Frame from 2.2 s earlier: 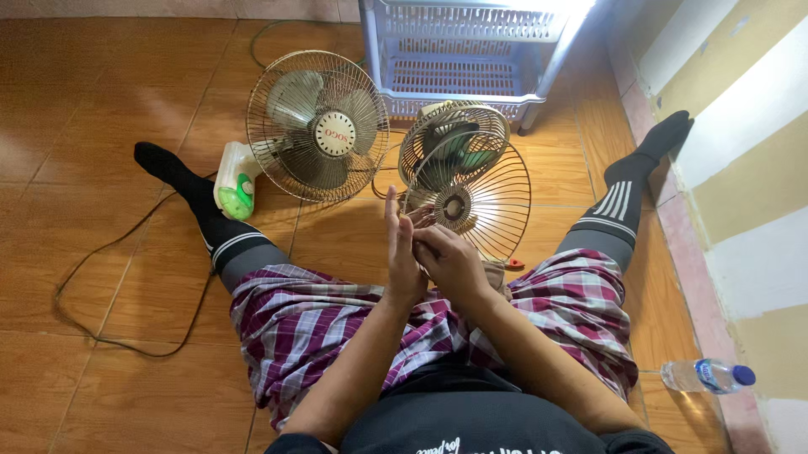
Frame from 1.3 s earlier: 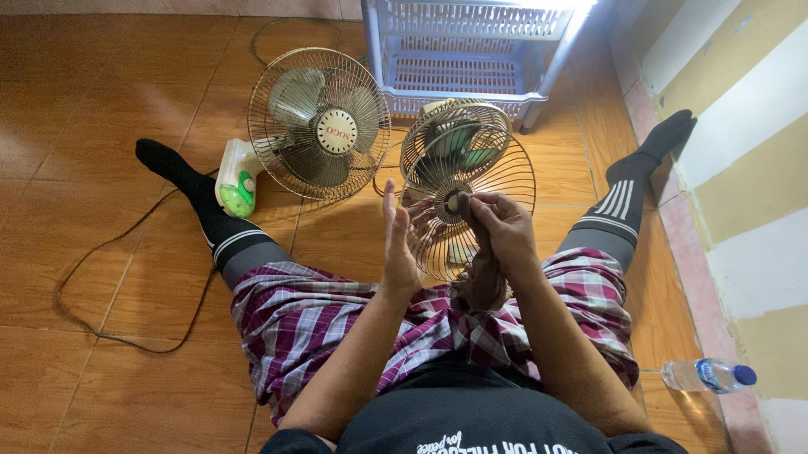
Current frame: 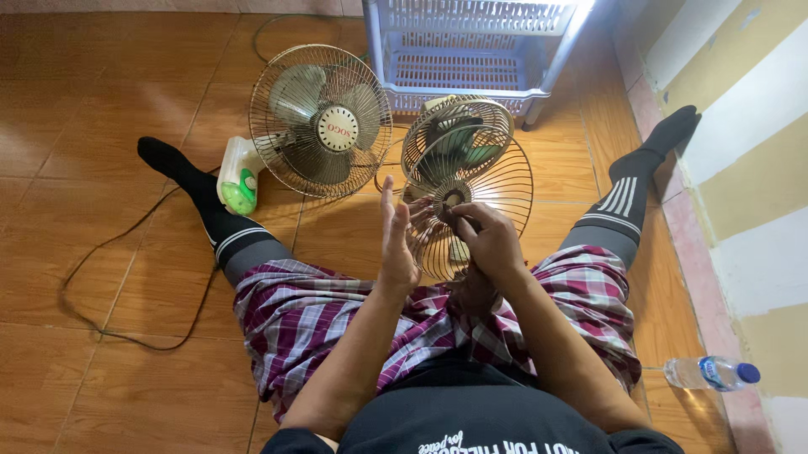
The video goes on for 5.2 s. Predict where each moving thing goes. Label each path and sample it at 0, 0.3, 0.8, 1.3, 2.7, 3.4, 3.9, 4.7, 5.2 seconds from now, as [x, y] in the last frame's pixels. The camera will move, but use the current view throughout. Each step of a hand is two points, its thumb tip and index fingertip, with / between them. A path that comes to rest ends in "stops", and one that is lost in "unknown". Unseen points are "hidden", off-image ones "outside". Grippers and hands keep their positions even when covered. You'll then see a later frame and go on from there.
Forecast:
round wire fan grille: [463, 202] [458, 194] [465, 197] [448, 200] [457, 205] [483, 220] [476, 221] [484, 224] [476, 221]
brown cloth: [471, 285] [468, 284] [460, 303] [509, 267] [503, 260] [481, 293] [480, 298] [480, 296] [486, 286]
left hand: [398, 204]/[391, 176] [391, 193]/[379, 166] [395, 198]/[390, 175] [372, 194]/[372, 176] [394, 198]/[407, 189] [411, 208]/[442, 205] [407, 209]/[439, 212] [417, 213]/[440, 211] [414, 209]/[423, 196]
right hand: [456, 220]/[454, 209] [438, 238]/[431, 229] [428, 242]/[420, 233] [539, 178]/[541, 164] [496, 210]/[502, 188] [436, 201]/[440, 193] [444, 217]/[448, 208] [441, 215]/[444, 208] [462, 227]/[464, 214]

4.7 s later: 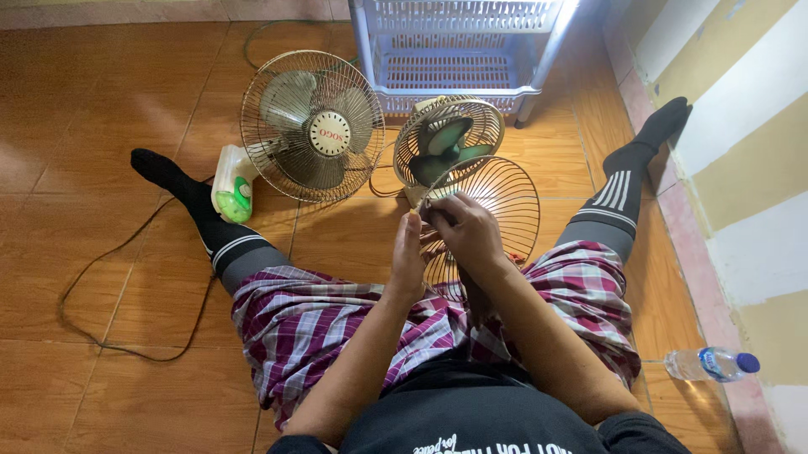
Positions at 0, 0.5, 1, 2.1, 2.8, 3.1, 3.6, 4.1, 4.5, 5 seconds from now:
round wire fan grille: [476, 222] [468, 220] [477, 216] [471, 213] [451, 236] [447, 243] [454, 249] [455, 247] [456, 249] [467, 249]
brown cloth: [475, 294] [481, 284] [475, 297] [485, 277] [438, 264] [429, 269] [430, 277] [434, 276] [433, 272] [443, 273]
left hand: [409, 214]/[432, 211] [405, 210]/[416, 197] [403, 213]/[417, 191] [395, 211]/[407, 192] [396, 243]/[410, 235] [393, 249]/[425, 255] [408, 258]/[431, 253] [412, 263]/[428, 254] [409, 257]/[431, 253] [421, 253]/[444, 252]
right hand: [433, 215]/[435, 208] [455, 226]/[457, 213] [425, 215]/[424, 203] [420, 224]/[419, 212] [429, 265]/[428, 253] [430, 278]/[428, 264] [442, 281]/[434, 266] [441, 281]/[433, 268] [438, 282]/[436, 270] [449, 278]/[443, 265]

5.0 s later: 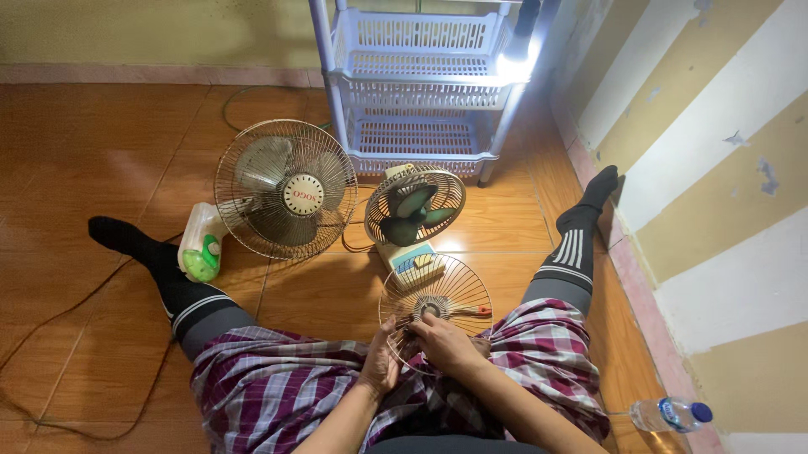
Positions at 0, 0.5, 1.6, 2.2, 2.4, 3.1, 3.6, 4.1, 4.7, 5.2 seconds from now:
round wire fan grille: [434, 311] [451, 282] [430, 263] stops
brown cloth: [412, 335] [460, 355] [441, 334] [459, 329] [442, 350] [433, 353] [447, 349] [429, 361] [442, 354] [432, 363]
left hand: [390, 317]/[413, 314] [388, 282]/[406, 265] [357, 277]/[386, 254] [362, 282]/[387, 258] [366, 281]/[385, 258] [369, 285]/[387, 258] [374, 286]/[392, 259] [365, 280]/[392, 263] [370, 284]/[393, 264] [366, 279]/[391, 257]
right hand: [418, 341]/[412, 327] [429, 300]/[424, 286] [411, 266]/[409, 257] [382, 289]/[382, 279] [403, 283]/[404, 272] [386, 303]/[385, 296] [419, 285]/[415, 277] [392, 321]/[387, 313] [414, 289]/[409, 280] [400, 325]/[393, 314]

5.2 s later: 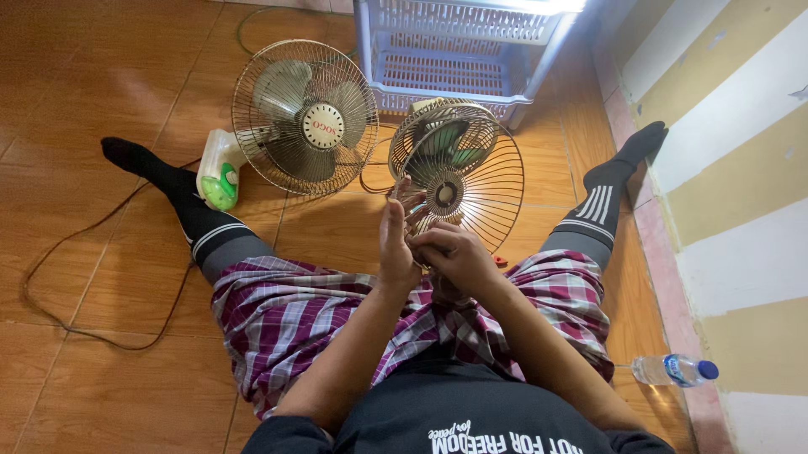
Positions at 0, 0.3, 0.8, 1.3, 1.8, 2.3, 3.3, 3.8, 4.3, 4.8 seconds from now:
round wire fan grille: [456, 194] [457, 195] [457, 192] [455, 196] [454, 234] [462, 192] [463, 149] [460, 146] [469, 118] [459, 163]
brown cloth: [448, 290] [455, 295] [448, 286] [447, 288] [456, 330] [493, 280] [446, 271] [461, 254] [468, 217] [492, 242]
left hand: [388, 200]/[413, 184] [393, 205]/[414, 188] [389, 201]/[409, 177] [395, 203]/[412, 187] [398, 237]/[416, 225] [383, 214]/[405, 186] [401, 182]/[409, 152] [400, 167]/[410, 141] [405, 137]/[416, 115] [464, 138]/[454, 111]
right hand: [418, 251]/[412, 241] [436, 228]/[431, 216] [427, 259]/[420, 250] [427, 246]/[423, 236] [441, 268]/[438, 254] [519, 214]/[524, 198] [425, 222]/[424, 213] [450, 200]/[443, 189] [438, 161]/[442, 149] [513, 167]/[528, 150]

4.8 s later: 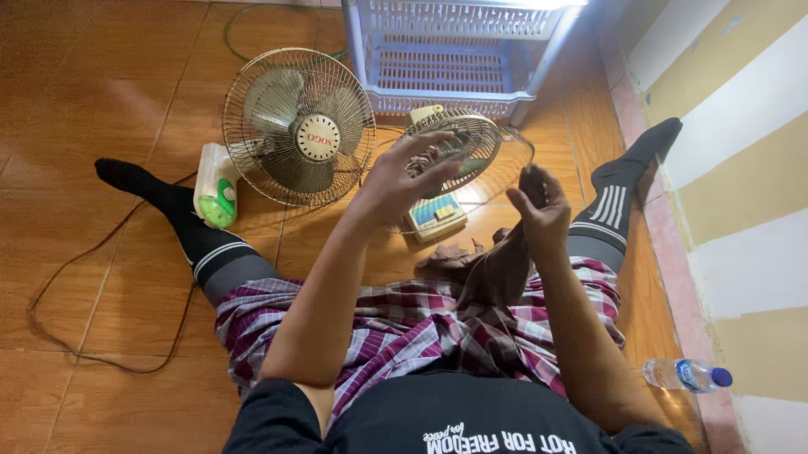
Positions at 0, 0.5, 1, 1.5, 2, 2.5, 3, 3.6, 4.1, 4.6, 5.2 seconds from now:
round wire fan grille: [457, 183] [464, 195] [461, 187] [484, 199] [432, 175] [497, 215] [527, 199] [523, 186] [548, 179] stops
brown cloth: [495, 267] [489, 271] [499, 271] [484, 250] [466, 267] [481, 287] [479, 287] [470, 282] [464, 276] [423, 298] [443, 285]
paintbrush with red-tipped handle: [448, 263] [448, 263] [448, 263] [448, 263] [448, 263] [448, 263] [448, 263] [448, 263] [448, 263] [448, 263] [471, 260]
left hand: [457, 174]/[447, 136] [456, 155]/[464, 109] [401, 190]/[410, 164] [430, 201]/[429, 172] [380, 199]/[376, 178] [429, 233]/[432, 221] [464, 334]/[459, 321] [451, 325]/[442, 300] [434, 296]/[439, 288] [426, 299]/[420, 293] [431, 274]/[433, 261]
right hand: [515, 187]/[530, 167] [510, 199]/[499, 201] [522, 199]/[514, 197] [460, 163]/[468, 145] [465, 239]/[464, 243] [512, 263]/[504, 253] [521, 218]/[510, 218] [515, 206]/[509, 205] [495, 218]/[492, 217] [426, 295]/[422, 287] [480, 265]/[481, 260]

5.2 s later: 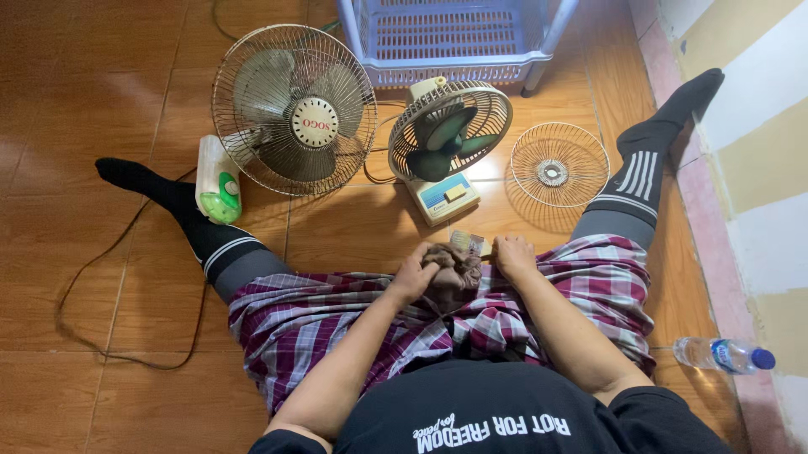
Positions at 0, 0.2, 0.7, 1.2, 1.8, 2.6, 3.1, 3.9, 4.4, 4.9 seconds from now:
brown cloth: [452, 275] [453, 242] [441, 273] stops
paintbrush with red-tipped handle: [481, 248] [489, 254] [519, 209] [550, 116] [445, 47] [571, 24] [561, 56] [555, 126] [524, 125] [532, 113]
left hand: [439, 264]/[441, 249] [441, 233]/[447, 219] [446, 236]/[436, 234] [427, 124]/[412, 85] [424, 138]/[413, 107] [423, 137]/[410, 101] [440, 122]/[435, 95] [439, 101]/[434, 79] [423, 85]/[423, 72] [425, 81]/[423, 69]
right hand: [493, 249]/[495, 243] [492, 255]/[496, 243] [515, 232]/[511, 230] [548, 131]/[552, 115] [448, 55]/[438, 40] [580, 19]/outside [566, 50]/[568, 40] [538, 132]/[523, 131] [494, 130]/[491, 121] [503, 121]/[498, 113]

